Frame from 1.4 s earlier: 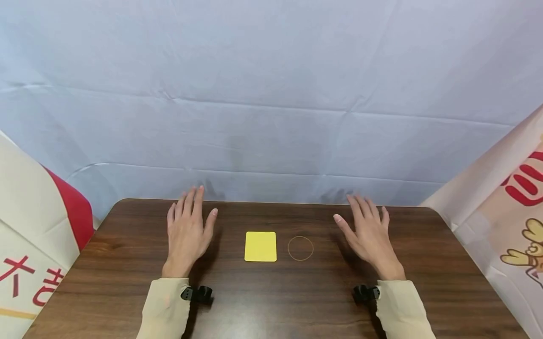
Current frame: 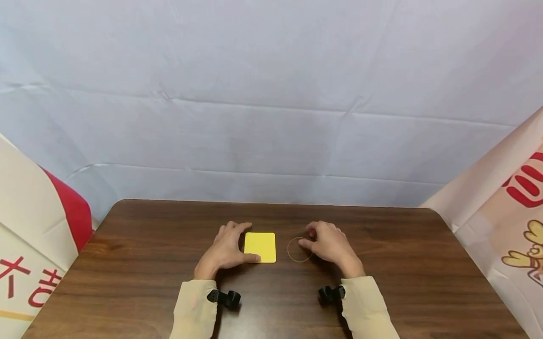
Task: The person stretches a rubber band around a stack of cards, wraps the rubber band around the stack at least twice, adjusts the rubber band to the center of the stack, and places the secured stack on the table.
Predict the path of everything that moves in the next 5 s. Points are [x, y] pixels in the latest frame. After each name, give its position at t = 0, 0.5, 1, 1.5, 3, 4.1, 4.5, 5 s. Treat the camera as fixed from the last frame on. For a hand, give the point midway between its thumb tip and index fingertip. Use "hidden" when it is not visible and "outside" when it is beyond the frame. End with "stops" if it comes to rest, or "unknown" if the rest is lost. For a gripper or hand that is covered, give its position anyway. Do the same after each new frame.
stack of yellow square cards: [260, 247] [259, 249] [264, 251] [263, 251] [257, 229] [259, 227] [263, 228] [273, 233]
thin tan rubber band: [300, 250] [299, 249] [299, 250] [299, 250] [301, 231] [302, 219] [297, 227] [291, 233]
left hand: [262, 240] [263, 247] [264, 250] [263, 244] [259, 222] [260, 220] [264, 220] [273, 227]
right hand: [308, 236] [308, 238] [310, 243] [311, 241] [305, 232] [303, 216] [297, 225] [292, 233]

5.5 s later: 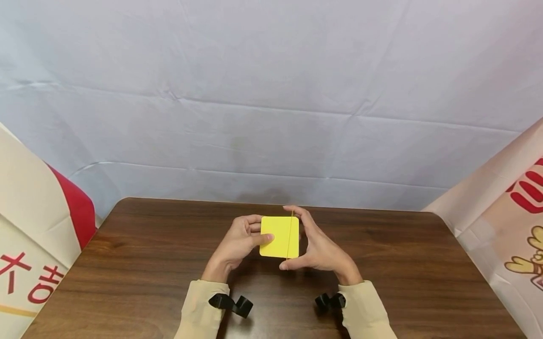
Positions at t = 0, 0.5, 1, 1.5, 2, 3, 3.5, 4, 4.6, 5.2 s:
stack of yellow square cards: [279, 236] [284, 238] [280, 227] [260, 213] [250, 208] [263, 211] [270, 230] [275, 237] stops
thin tan rubber band: [289, 237] [288, 239] [284, 233] [274, 229] [265, 227] [272, 216] [279, 234] [281, 240] [282, 236] [277, 238]
left hand: [280, 230] [284, 231] [279, 222] [259, 211] [251, 209] [262, 207] [270, 220] [278, 229] stops
right hand: [290, 236] [289, 236] [287, 244] [284, 260] [273, 238] [291, 227] [289, 233] [290, 236] [291, 236] [303, 219]

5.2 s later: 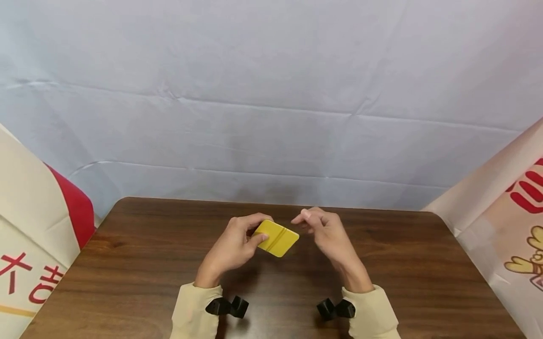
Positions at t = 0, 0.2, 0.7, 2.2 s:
stack of yellow square cards: [276, 238] [275, 235] [271, 226] [276, 243]
thin tan rubber band: [277, 238] [276, 236] [273, 227] [278, 243]
left hand: [278, 231] [277, 229] [271, 215] [275, 243]
right hand: [302, 219] [305, 218] [289, 227] [290, 244]

